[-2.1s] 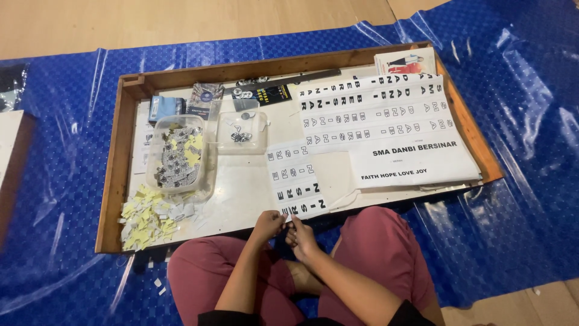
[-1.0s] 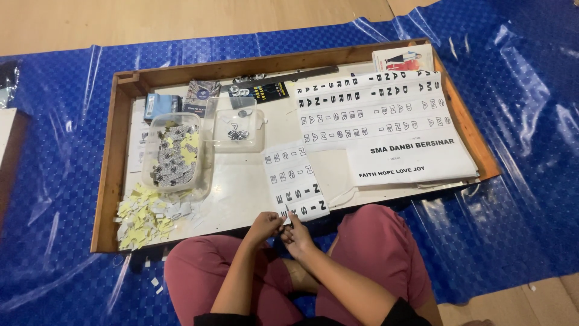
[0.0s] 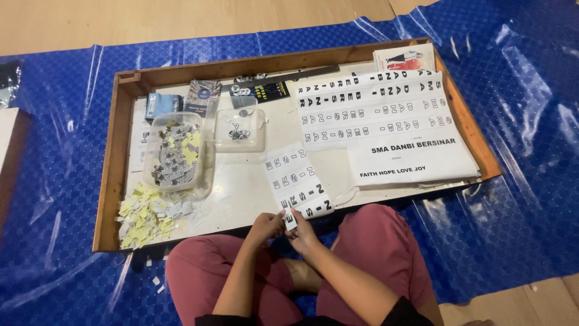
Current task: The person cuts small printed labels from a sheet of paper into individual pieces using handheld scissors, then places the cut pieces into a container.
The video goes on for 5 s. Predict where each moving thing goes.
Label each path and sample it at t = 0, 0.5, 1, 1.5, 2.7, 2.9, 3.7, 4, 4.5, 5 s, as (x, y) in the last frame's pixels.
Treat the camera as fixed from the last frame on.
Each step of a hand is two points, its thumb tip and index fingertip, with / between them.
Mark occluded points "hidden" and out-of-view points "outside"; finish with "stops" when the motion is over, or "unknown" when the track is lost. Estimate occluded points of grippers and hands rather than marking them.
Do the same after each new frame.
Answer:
small black scissors: (292, 211) (288, 216) (291, 219) (290, 216) (291, 208) (290, 208) (293, 203) (293, 202) (290, 205) (287, 200)
small printed letter sheet: (297, 185) (293, 189) (292, 189) (294, 190) (298, 193) (298, 193) (305, 197) (306, 197) (304, 200) (302, 196)
left hand: (284, 214)/(284, 229) (276, 204)/(274, 216) (274, 203)/(270, 215) (275, 203)/(273, 215) (284, 210)/(279, 222) (283, 210)/(278, 222) (288, 217)/(283, 227) (286, 212)/(283, 224) (283, 204)/(280, 212) (278, 197)/(278, 205)
right hand: (290, 205)/(291, 218) (287, 215)/(287, 225) (293, 215)/(292, 227) (289, 209)/(294, 222) (289, 206)/(287, 215) (288, 204)/(284, 213) (293, 203)/(288, 214) (292, 203)/(287, 213) (289, 204)/(283, 214) (285, 197)/(279, 206)

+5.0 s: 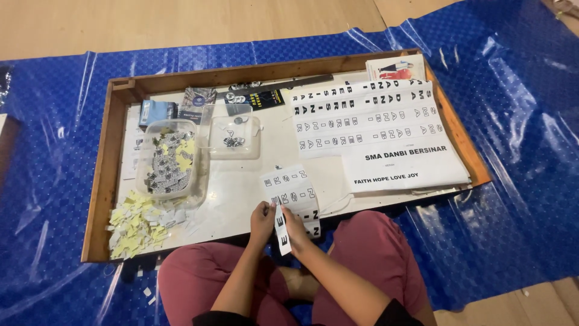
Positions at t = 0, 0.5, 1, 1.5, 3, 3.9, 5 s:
small printed letter sheet: (297, 203) (300, 206) (300, 204) (302, 210) (306, 213) stops
left hand: (273, 204)/(272, 212) (277, 207)/(275, 216) (276, 203)/(274, 213) (277, 207)/(275, 215) (279, 209)/(276, 216) (281, 213)/(279, 220) (276, 211)/(273, 217)
right hand: (280, 204)/(274, 213) (283, 203)/(279, 211) (282, 206)/(277, 214) (278, 202)/(274, 212) (286, 201)/(286, 211) (284, 195)/(280, 208) (283, 202)/(284, 214)

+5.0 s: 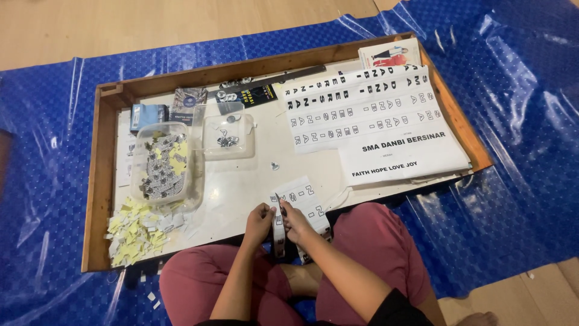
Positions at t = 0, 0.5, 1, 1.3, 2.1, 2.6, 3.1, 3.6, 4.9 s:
small black scissors: (280, 204) (284, 199) (284, 199) (292, 197) (319, 187) (377, 172) (332, 183) (303, 195) (331, 180)
small printed letter sheet: (306, 211) (310, 213) (310, 213) (306, 213) (299, 207) (342, 161) stops
paper strip of letter Es: hidden hidden (281, 230) (277, 225) (282, 215) (270, 207) (269, 206) (280, 208) (291, 188)
left hand: (274, 209)/(271, 215) (279, 215)/(275, 222) (279, 215)/(275, 222) (273, 211)/(271, 219) (282, 209)/(282, 212) (261, 201)/(266, 204) (261, 205)/(264, 203) (279, 211)/(276, 209) (261, 204)/(255, 193)
right hand: (281, 199)/(282, 212) (282, 192)/(281, 205) (280, 193)/(281, 207) (292, 190)/(290, 205) (305, 189)/(312, 199) (369, 168)/(366, 170) (318, 185)/(322, 192) (289, 196)/(298, 203) (320, 177)/(325, 186)

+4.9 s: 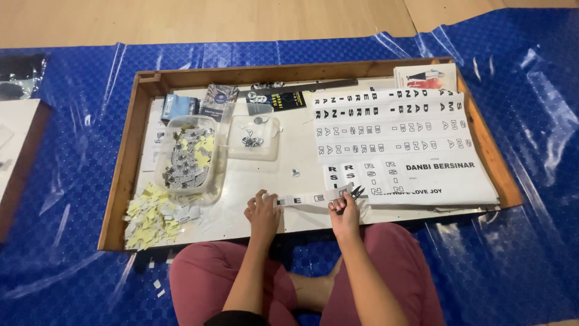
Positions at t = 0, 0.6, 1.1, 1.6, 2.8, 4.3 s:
small black scissors: (354, 196) (310, 209) (294, 207) (295, 208) (289, 205) (319, 198)
paper strip of letter Es: (311, 198) (293, 183) (309, 187) (313, 189) (326, 193) (326, 193)
left hand: (279, 210)/(275, 198) (275, 203)/(275, 204) (285, 206)/(284, 209) (289, 208)/(288, 210) (278, 201)/(279, 201) (268, 197)/(257, 185)
right hand: (343, 192)/(346, 202) (313, 202)/(306, 209) (297, 205)/(293, 218) (297, 206)/(296, 218) (292, 208)/(294, 219) (320, 199)/(316, 212)

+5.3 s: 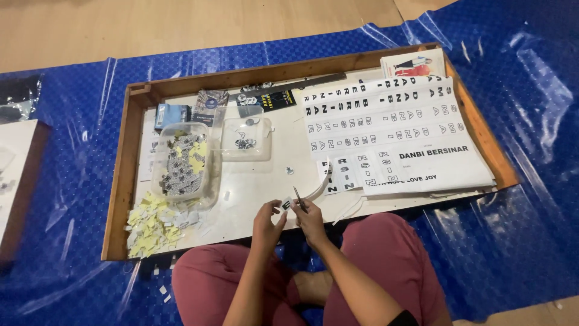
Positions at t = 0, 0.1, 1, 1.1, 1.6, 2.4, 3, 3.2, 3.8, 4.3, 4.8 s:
small black scissors: (299, 199) (299, 200) (285, 203) (283, 206) (284, 204) (284, 205) (285, 206) (286, 206) (287, 206) (288, 203) (294, 203)
small letter E label: hidden hidden (274, 200) (272, 200) (277, 202) (278, 201) (279, 202) (280, 202) (282, 203) (283, 205) (284, 208)
left hand: (286, 214)/(280, 203) (286, 214)/(281, 207) (275, 204)/(274, 205) (273, 203)/(271, 206) (280, 205)/(280, 208) (281, 205)/(280, 208) (284, 206)/(283, 209) (283, 206)/(283, 209) (286, 207)/(284, 210) (286, 209)/(285, 212) (283, 211)/(283, 210)
right hand: (291, 203)/(292, 204) (290, 204)/(291, 203) (289, 204)/(285, 217) (285, 205)/(283, 219) (287, 204)/(288, 218) (287, 204)/(290, 218) (287, 205)/(289, 218) (287, 205)/(290, 219) (287, 205)/(291, 218) (291, 203)/(293, 215) (288, 207)/(289, 206)

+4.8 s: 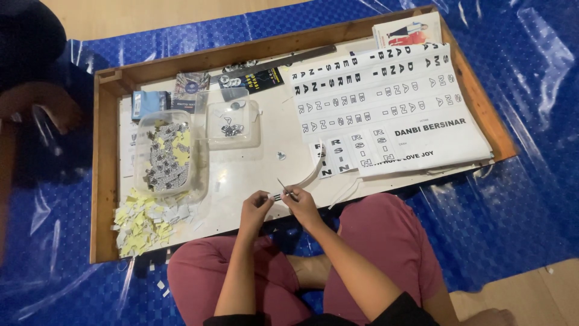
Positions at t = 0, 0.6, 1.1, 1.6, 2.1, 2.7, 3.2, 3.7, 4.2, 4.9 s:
right hand: (282, 195)/(283, 194) (284, 191)/(280, 203) (281, 192)/(279, 205) (281, 192)/(279, 205) (281, 193)/(281, 205) (282, 193)/(283, 206) (284, 188)/(285, 194) (283, 193)/(282, 194) (281, 193)/(280, 206) (281, 192)/(281, 205)

